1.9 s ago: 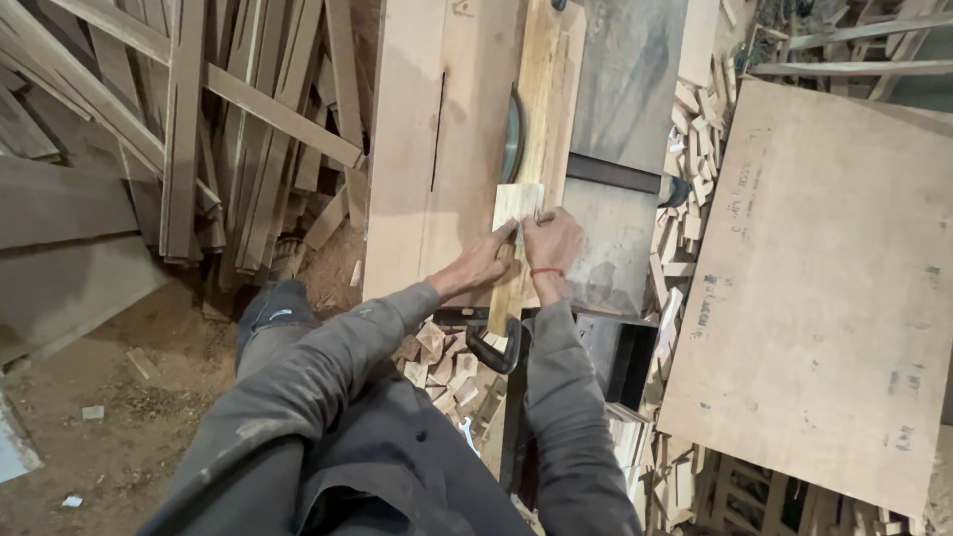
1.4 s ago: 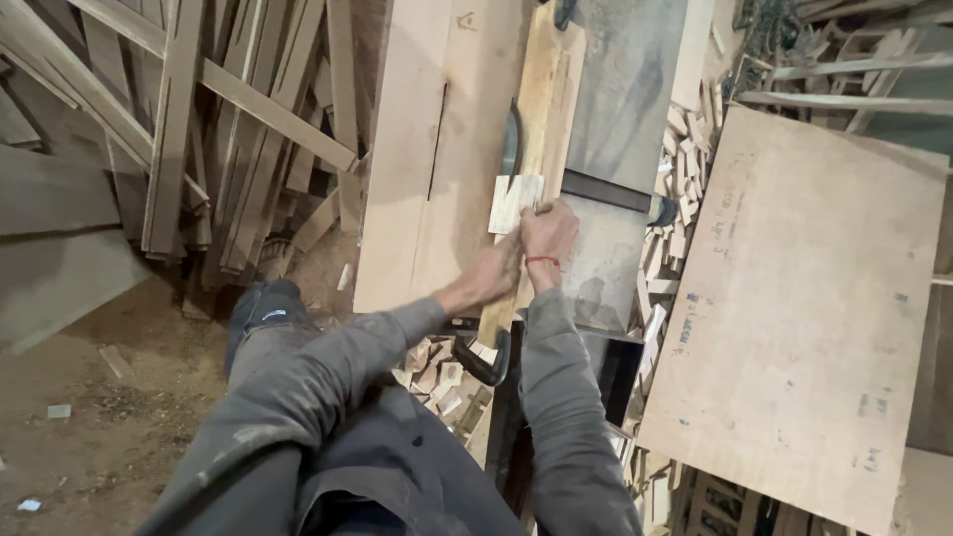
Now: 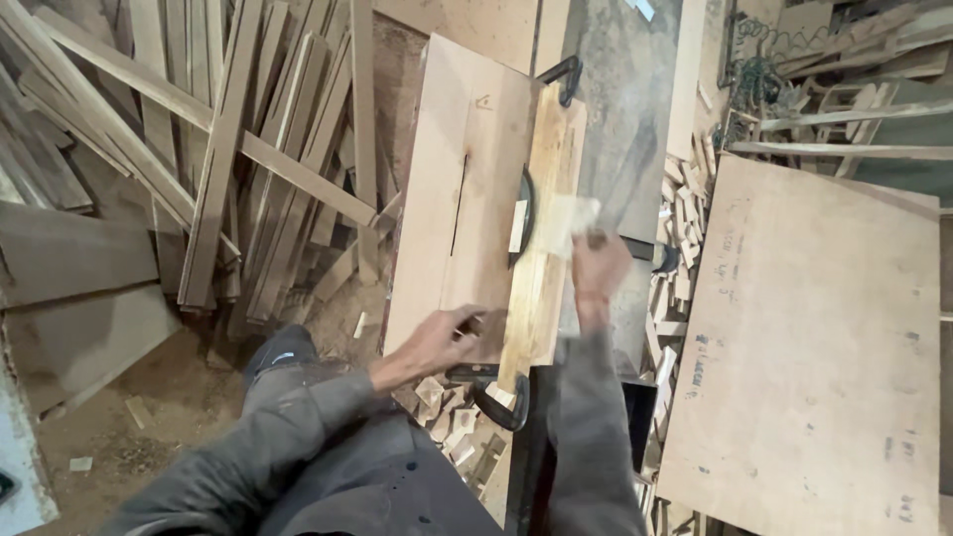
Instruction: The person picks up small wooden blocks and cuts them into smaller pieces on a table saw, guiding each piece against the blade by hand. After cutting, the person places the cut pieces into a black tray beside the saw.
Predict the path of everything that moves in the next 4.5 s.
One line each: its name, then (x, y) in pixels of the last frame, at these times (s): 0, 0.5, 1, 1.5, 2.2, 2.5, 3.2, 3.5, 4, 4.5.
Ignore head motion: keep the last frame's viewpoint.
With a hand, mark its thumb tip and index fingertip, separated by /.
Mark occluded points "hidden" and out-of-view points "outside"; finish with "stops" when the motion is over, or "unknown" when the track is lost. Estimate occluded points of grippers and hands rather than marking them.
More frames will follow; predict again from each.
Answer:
pale square wooden block: (567, 225) (480, 362) (449, 280) (481, 388) (521, 295) (519, 296) (520, 267) (521, 259) (525, 251) (529, 245)
thin pale wood offcut: (518, 226) (518, 226) (481, 261) hidden hidden hidden hidden hidden hidden hidden
left hand: (472, 335)/(485, 310) (467, 366)/(471, 354) (440, 277)/(451, 257) (473, 372)/(486, 354) (508, 332)/(514, 299) (508, 345)/(516, 309) (513, 324)/(514, 283) (516, 316)/(513, 272) (528, 310)/(523, 264) (533, 320)/(538, 265)
right hand: (575, 232)/(589, 233) (491, 389)/(488, 381) (500, 400)/(507, 383) (500, 391)/(505, 371) (529, 310)/(538, 310) (528, 302)/(537, 307) (529, 273)/(539, 277) (531, 266)/(540, 269) (535, 257)/(544, 260) (536, 249)/(546, 253)

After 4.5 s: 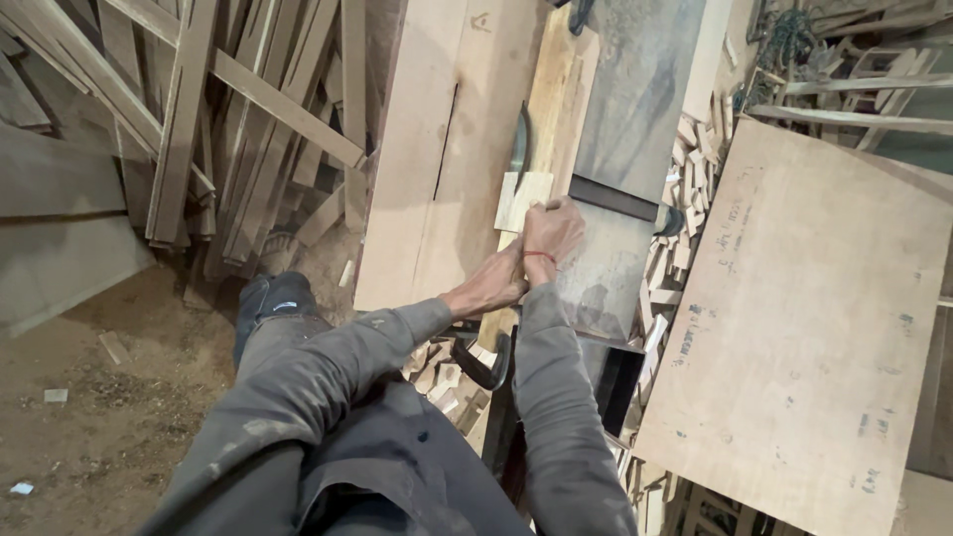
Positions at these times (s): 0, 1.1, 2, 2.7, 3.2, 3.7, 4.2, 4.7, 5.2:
pale square wooden block: (529, 199) (542, 179) (457, 330) (448, 293) (473, 317) (514, 247) (513, 230) (517, 211) (522, 199)
left hand: (527, 279)/(536, 221) (542, 261)/(544, 213) (422, 324)/(420, 317) (442, 281)/(455, 269) (441, 292)/(443, 273) (492, 297)/(504, 256) (502, 292)/(510, 245) (521, 266)/(518, 222) (532, 257)/(534, 222)
right hand: (536, 204)/(545, 210) (547, 183)/(556, 189) (471, 347)/(476, 330) (475, 373)/(492, 359) (485, 329)/(497, 322) (520, 259)/(533, 259) (520, 239)/(532, 241) (524, 218)/(535, 217) (529, 205)/(541, 207)

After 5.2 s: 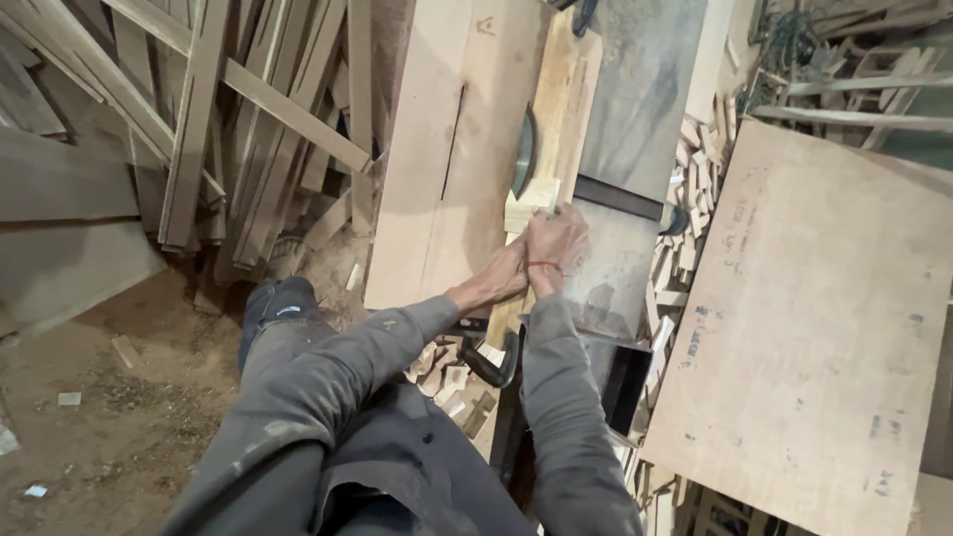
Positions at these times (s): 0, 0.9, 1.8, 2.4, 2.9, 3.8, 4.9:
pale square wooden block: (533, 204) (548, 199) (552, 279) (507, 334) (524, 256) (524, 226) (532, 204)
left hand: (544, 262)/(545, 227) (556, 259)/(556, 227) (521, 286)/(528, 277) (456, 308)/(470, 280) (508, 293)/(520, 263) (516, 279)/(520, 240) (530, 266)/(533, 215)
right hand: (540, 211)/(552, 212) (553, 208)/(563, 210) (562, 310)/(565, 299) (520, 343)/(522, 340) (532, 275)/(541, 275) (535, 236)/(544, 240) (541, 212)/(551, 217)

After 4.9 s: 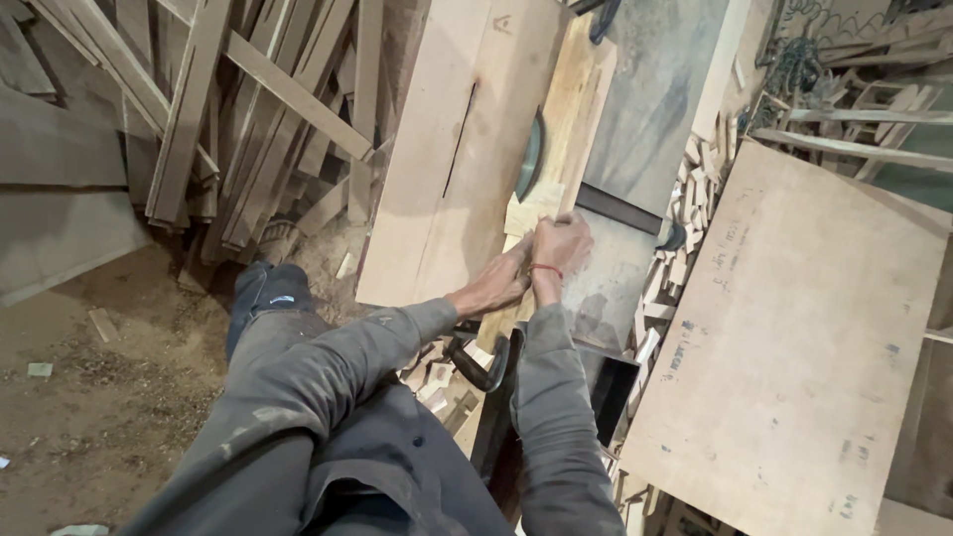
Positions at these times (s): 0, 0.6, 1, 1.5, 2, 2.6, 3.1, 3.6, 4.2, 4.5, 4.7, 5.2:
pale square wooden block: (536, 208) (546, 199) (557, 203) (489, 345) (460, 371) (395, 429) hidden hidden hidden hidden hidden hidden
brown striped wooden block: (565, 494) (565, 494) (565, 494) (565, 494) (565, 494) (565, 494) (565, 494) (530, 469) (493, 428) (460, 374) (448, 355) (451, 304)
left hand: (530, 270)/(537, 220) (545, 254)/(551, 209) (540, 263)/(551, 218) (483, 340)/(488, 333) (453, 380)/(465, 364) (404, 374)/(423, 364) (400, 363)/(413, 352) (399, 381)/(415, 373) (458, 411)/(468, 400) (451, 367)/(457, 354) (431, 349)/(435, 330) (434, 295)/(440, 284)
right hand: (544, 218)/(553, 223) (550, 206)/(560, 212) (567, 205)/(580, 211) (498, 370)/(493, 365) (461, 395)/(458, 390) (399, 452)/(396, 452) (546, 506)/(562, 524) (549, 481)/(531, 480) (483, 457)/(502, 411) (475, 405)/(496, 381) (467, 384)/(473, 362) (463, 324)/(465, 315)

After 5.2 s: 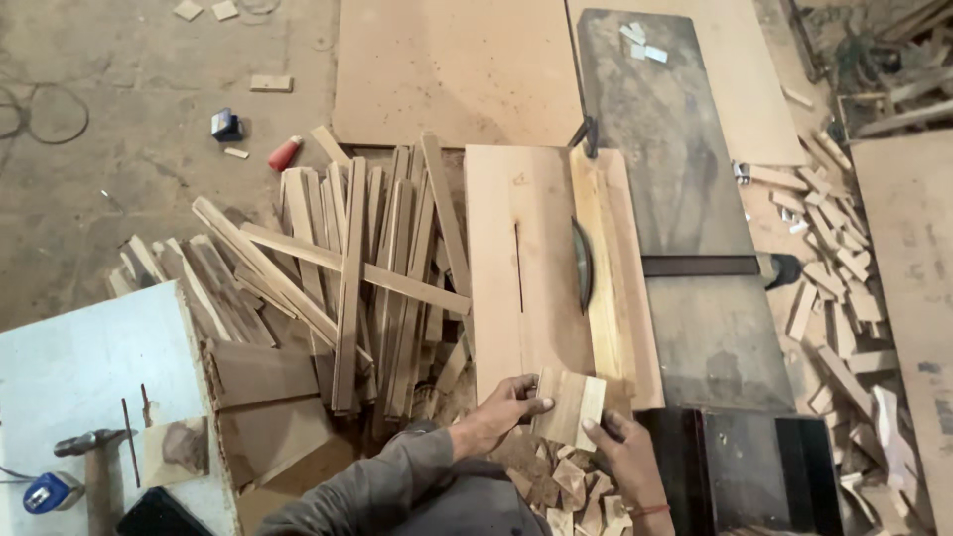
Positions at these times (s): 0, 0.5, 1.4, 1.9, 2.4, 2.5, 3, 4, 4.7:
brown striped wooden block: (569, 408) (570, 412) (577, 419) (578, 422) (613, 348) (615, 344) (614, 346) (608, 310) (608, 297)
left hand: (548, 402)/(554, 392) (539, 391)/(551, 384) (556, 413)/(554, 389) (569, 404)/(578, 380) (574, 373)/(585, 343) (600, 381)/(607, 346) (615, 395)/(613, 350) (624, 355)/(615, 316) (624, 353)/(620, 314)
right hand: (587, 424)/(589, 416) (607, 434)/(609, 420) (608, 435)/(608, 413) (594, 425)/(605, 409) (626, 356)/(636, 348) (628, 353)/(637, 350) (628, 354)/(640, 357) (625, 315)/(636, 315) (625, 302)/(634, 303)

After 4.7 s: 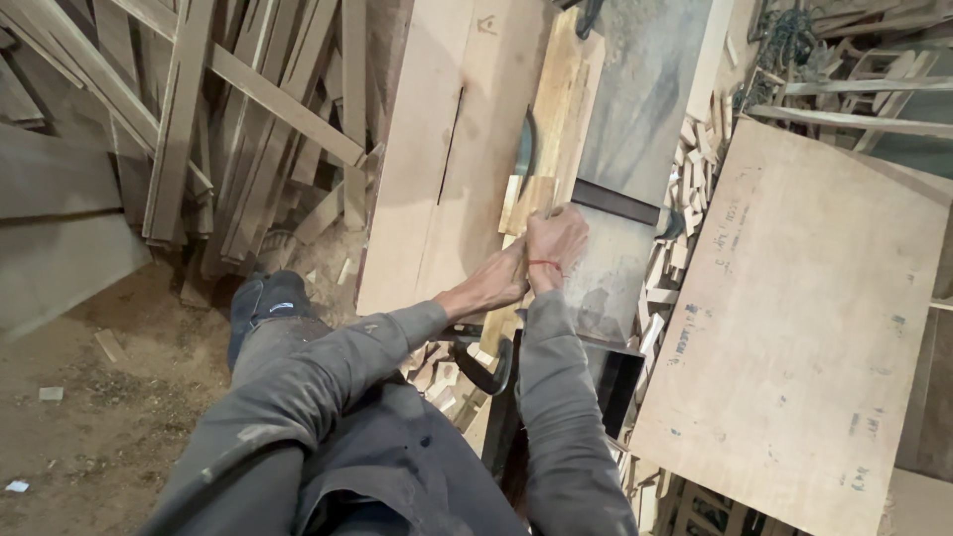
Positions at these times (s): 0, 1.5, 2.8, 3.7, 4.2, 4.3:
brown striped wooden block: (530, 204) (564, 209) (510, 287) (511, 250) hidden hidden
left hand: (528, 268)/(536, 227) (463, 276)/(469, 244) (465, 288)/(469, 270) (505, 297)/(507, 270) unknown
right hand: (543, 214)/(550, 217) (573, 220)/(583, 218) (517, 304)/(523, 294) (515, 252)/(529, 257) unknown

